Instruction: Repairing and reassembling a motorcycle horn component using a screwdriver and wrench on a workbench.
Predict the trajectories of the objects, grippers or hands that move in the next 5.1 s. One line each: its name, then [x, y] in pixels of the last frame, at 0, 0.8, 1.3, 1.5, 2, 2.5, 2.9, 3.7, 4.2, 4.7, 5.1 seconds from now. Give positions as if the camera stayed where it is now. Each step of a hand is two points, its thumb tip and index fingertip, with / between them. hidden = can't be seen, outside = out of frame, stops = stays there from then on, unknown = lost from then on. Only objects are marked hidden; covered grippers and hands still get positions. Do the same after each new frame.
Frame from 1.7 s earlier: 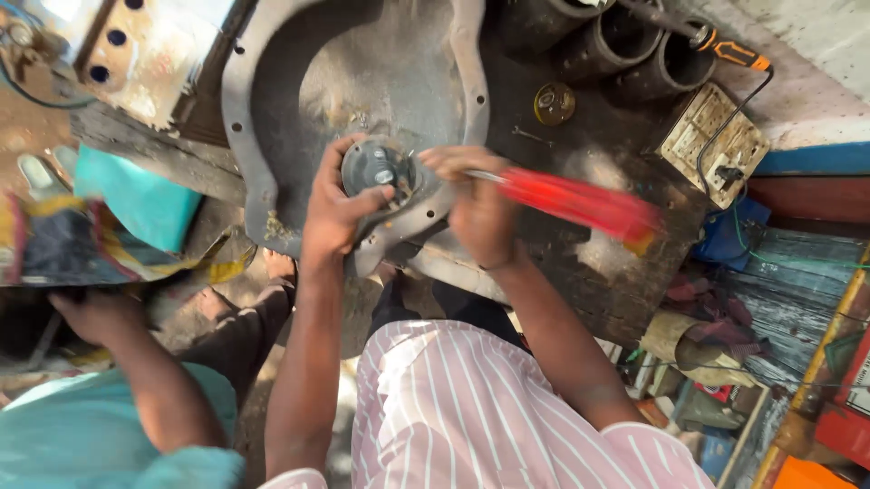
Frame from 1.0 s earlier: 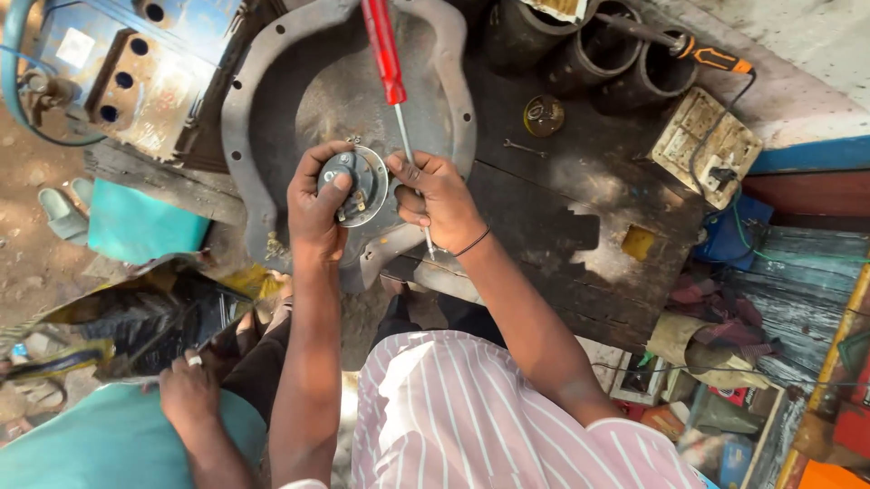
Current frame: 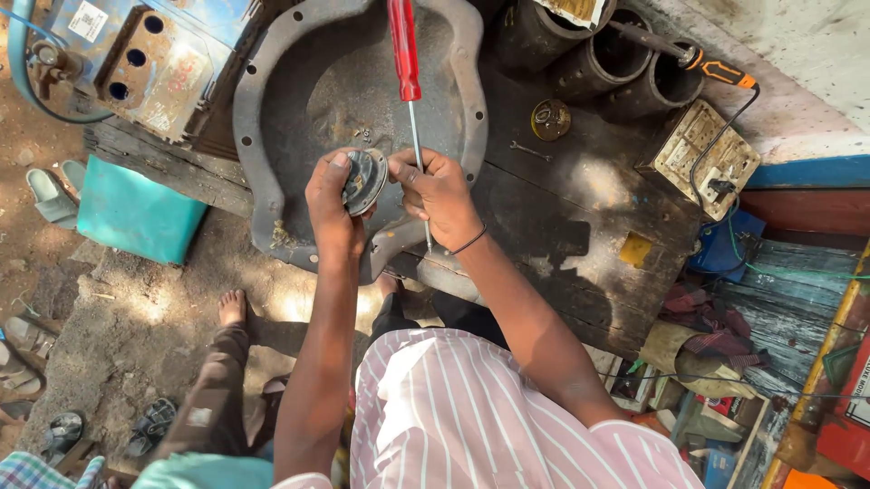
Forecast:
round metal horn body: [362, 182] [344, 179] [380, 209] [408, 221] [377, 192] [276, 169] [261, 159] [303, 176] [299, 170] [287, 170] [260, 164]
slotted horn grille cover: hidden [353, 178] [379, 203] [419, 219] [429, 175] [354, 167] [359, 195] [349, 146] stops
horn diaphragm disc: hidden hidden hidden hidden [378, 176] [308, 170] [301, 162] [331, 180] [434, 199] [425, 218] [360, 203]
red-handled screwdriver: [411, 101] [539, 210] [524, 216] [487, 230] stops
left hand: [335, 156]/[355, 154] [303, 174]/[353, 145] [329, 210]/[381, 165] [357, 218]/[405, 182] [314, 180]/[376, 156] [223, 149]/[283, 135] [184, 135]/[268, 122] [245, 146]/[309, 137] [219, 138]/[312, 135] [196, 144]/[301, 133] [162, 146]/[268, 121]
right hand: [395, 165]/[394, 169] [549, 247]/[552, 237] [527, 230]/[538, 205] [449, 268]/[441, 201] [415, 236]/[430, 135] [352, 196]/[352, 141] [372, 176]/[375, 161] [302, 184]/[309, 170] [427, 214]/[413, 182] [416, 221]/[410, 197] [347, 204]/[355, 196]

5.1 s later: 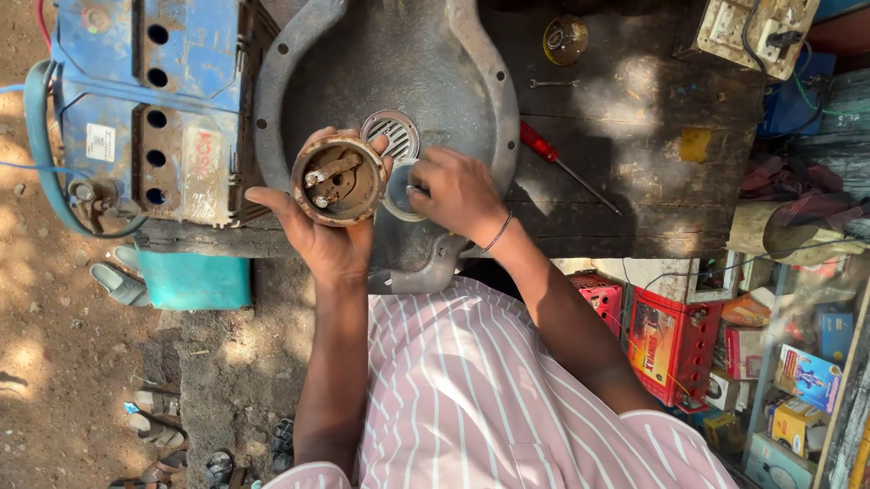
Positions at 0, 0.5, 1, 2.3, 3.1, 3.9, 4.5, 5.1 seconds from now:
round metal horn body: [337, 179] [345, 182] [354, 183] [438, 165] [385, 144] [591, 193] [653, 109] [728, 141]
horn diaphragm disc: [406, 189] [464, 180] [463, 185] hidden [364, 189] stops
left hand: [248, 197]/[327, 134] [258, 188]/[338, 138] [269, 189]/[342, 140] [466, 167]/[461, 127] [352, 129]/[382, 106] [587, 171]/[590, 160] [566, 176]/[563, 159] [654, 150]/[647, 135]
right hand: [415, 190]/[419, 179] [483, 183]/[468, 156] [483, 186]/[463, 167] [521, 206]/[520, 198] [545, 228]/[545, 222] [627, 181]/[594, 168] [626, 122]/[655, 94] [757, 139]/[731, 118]

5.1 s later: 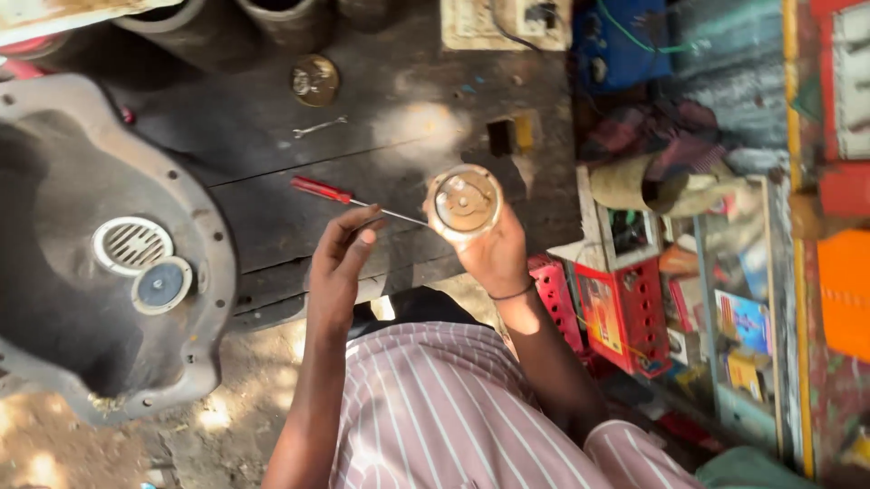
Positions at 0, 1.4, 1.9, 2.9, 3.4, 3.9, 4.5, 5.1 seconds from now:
round metal horn body: [465, 201] [653, 452] outside outside outside outside outside outside
left hand: [370, 236]/[372, 215] outside/[678, 411] outside outside outside outside outside outside
right hand: [499, 192]/[461, 174] [682, 473]/[665, 450] outside outside outside outside outside outside

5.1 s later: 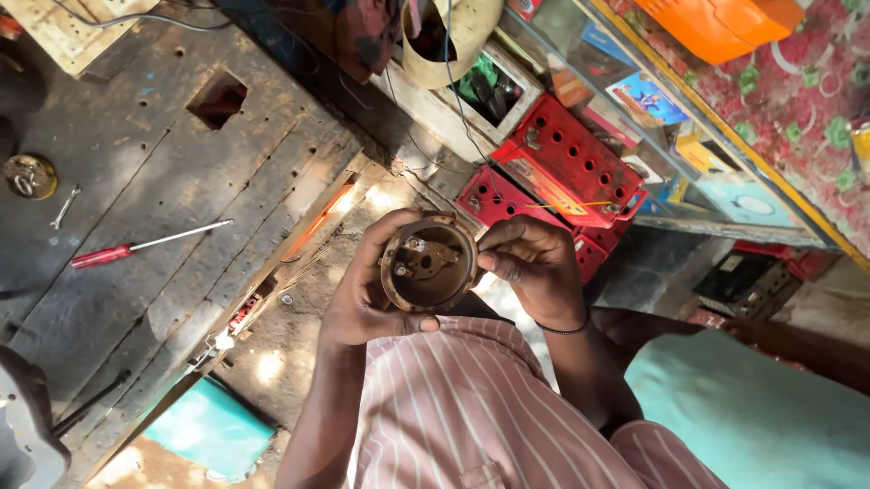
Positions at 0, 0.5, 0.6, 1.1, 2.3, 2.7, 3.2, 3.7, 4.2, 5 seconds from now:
round metal horn body: [428, 264] [313, 281] [276, 285] [56, 333] [60, 349] [49, 356] [103, 359] [126, 344] [125, 328] [137, 348]
left hand: [432, 329]/[414, 214] [327, 340]/[281, 241] [283, 342]/[242, 248] [50, 342]/[35, 306] [58, 362]/[43, 354] [55, 365]/[34, 363] [107, 368]/[85, 365] [125, 353]/[108, 348] [124, 336]/[111, 332] [128, 356]/[111, 354]
right hand: [488, 261]/[485, 248] [372, 263]/[366, 252] [332, 262]/[327, 251] [111, 260]/[104, 252] [108, 177]/[116, 178] [190, 215]/[193, 203] [188, 218]/[188, 211] [95, 199]/[100, 192] [118, 177]/[123, 171] [174, 245]/[181, 238]

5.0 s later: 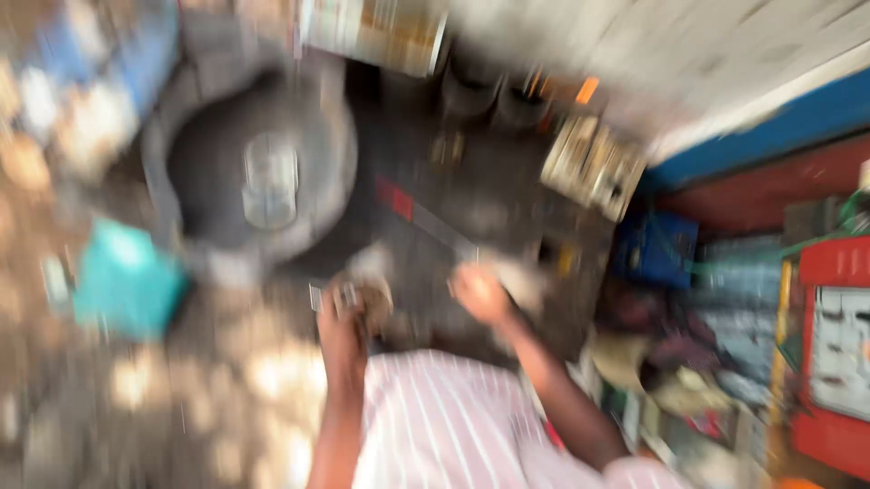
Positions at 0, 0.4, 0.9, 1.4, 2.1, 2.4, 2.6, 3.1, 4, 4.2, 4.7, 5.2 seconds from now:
round metal horn body: [364, 304] [281, 336] [144, 372] [109, 370] [137, 362] [138, 359] [136, 357] [137, 355] [137, 357] stops
wooden tool drawer: hidden hidden [287, 298] [245, 324] [235, 330] [218, 332] stops
left hand: [356, 302]/[345, 275] [278, 341]/[265, 320] [134, 367]/[129, 344] [101, 373]/[99, 350] [128, 367]/[127, 342] [130, 363]/[129, 340] [129, 362]/[128, 338] [128, 360]/[131, 335] [129, 361]/[132, 335] [130, 361]/[133, 336] stops
right hand: [450, 280]/[455, 281] [362, 342]/[365, 318] [310, 306]/[321, 277] [265, 392]/[278, 377] [246, 410]/[267, 391] [283, 394]/[277, 390] [309, 387]/[301, 388] [303, 390]/[300, 395] [309, 384]/[302, 384] [308, 382]/[302, 387] [264, 388]/[268, 368] [251, 394]/[253, 385]

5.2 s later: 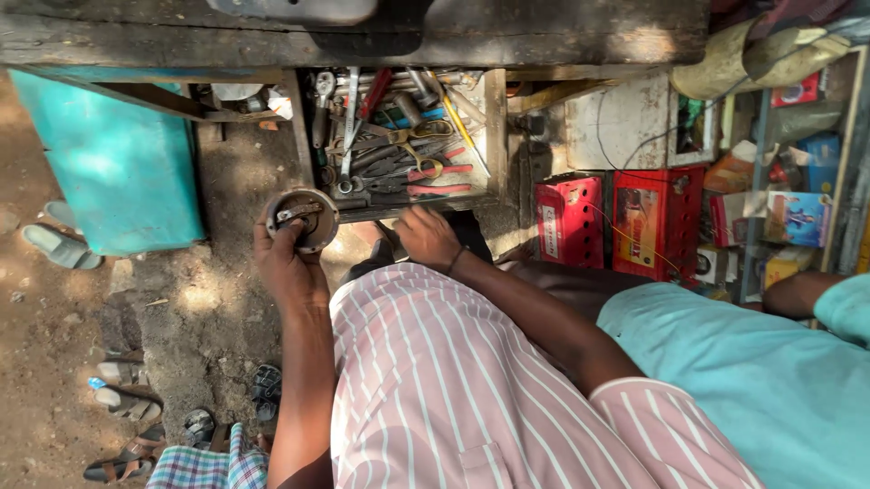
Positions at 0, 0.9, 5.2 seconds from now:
right hand: [403, 234]/[399, 225] [396, 249]/[399, 242] [787, 203]/[781, 198]

